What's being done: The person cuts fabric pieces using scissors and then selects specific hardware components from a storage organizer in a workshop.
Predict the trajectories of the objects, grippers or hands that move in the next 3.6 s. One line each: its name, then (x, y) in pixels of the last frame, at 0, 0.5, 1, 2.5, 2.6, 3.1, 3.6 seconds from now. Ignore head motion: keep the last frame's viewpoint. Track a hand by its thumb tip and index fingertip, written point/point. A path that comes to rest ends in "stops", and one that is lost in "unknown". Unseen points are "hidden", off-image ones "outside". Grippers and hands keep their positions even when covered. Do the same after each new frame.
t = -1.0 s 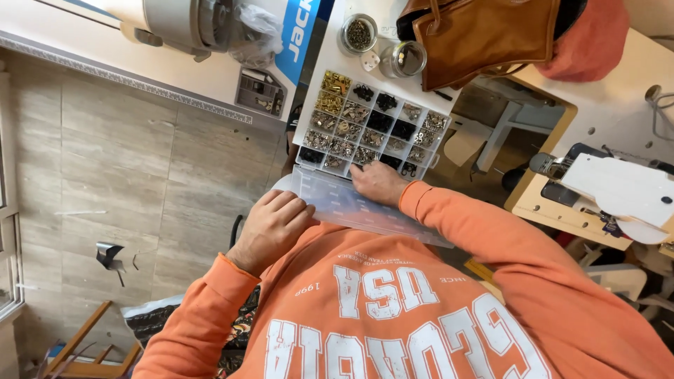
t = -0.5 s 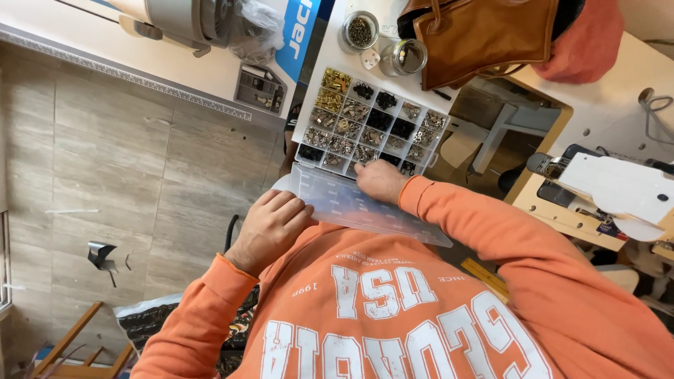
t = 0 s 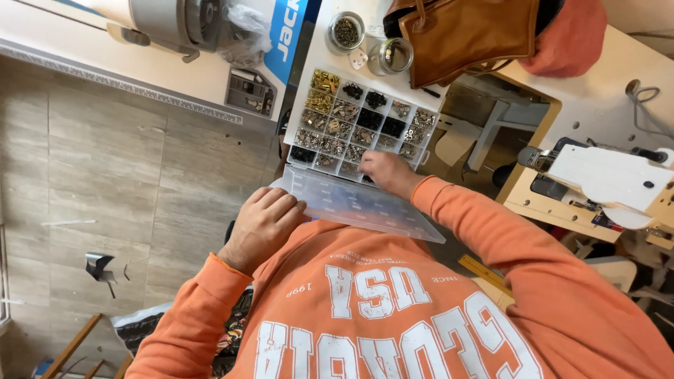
clear plastic organizer lid: (353, 205) (391, 135) (425, 197) hidden hidden hidden hidden
small silver metal hardware piece: hidden (491, 133) hidden hidden hidden (165, 298) (151, 302)
small silver metal hardware piece: hidden hidden hidden (359, 286) (367, 294) (378, 299) hidden
left hand: (309, 209)/(302, 206) (349, 137)/(350, 97) (352, 191)/(345, 213) (354, 285)/(360, 291) (364, 290)/(369, 297) (375, 296)/(375, 304) (355, 318)/(354, 322)
right hand: (364, 171)/(365, 173) (490, 140)/(497, 128) (372, 239)/(364, 230) (217, 356)/(217, 352) (213, 345)/(213, 340) (179, 297)/(177, 292) (168, 297)/(167, 294)

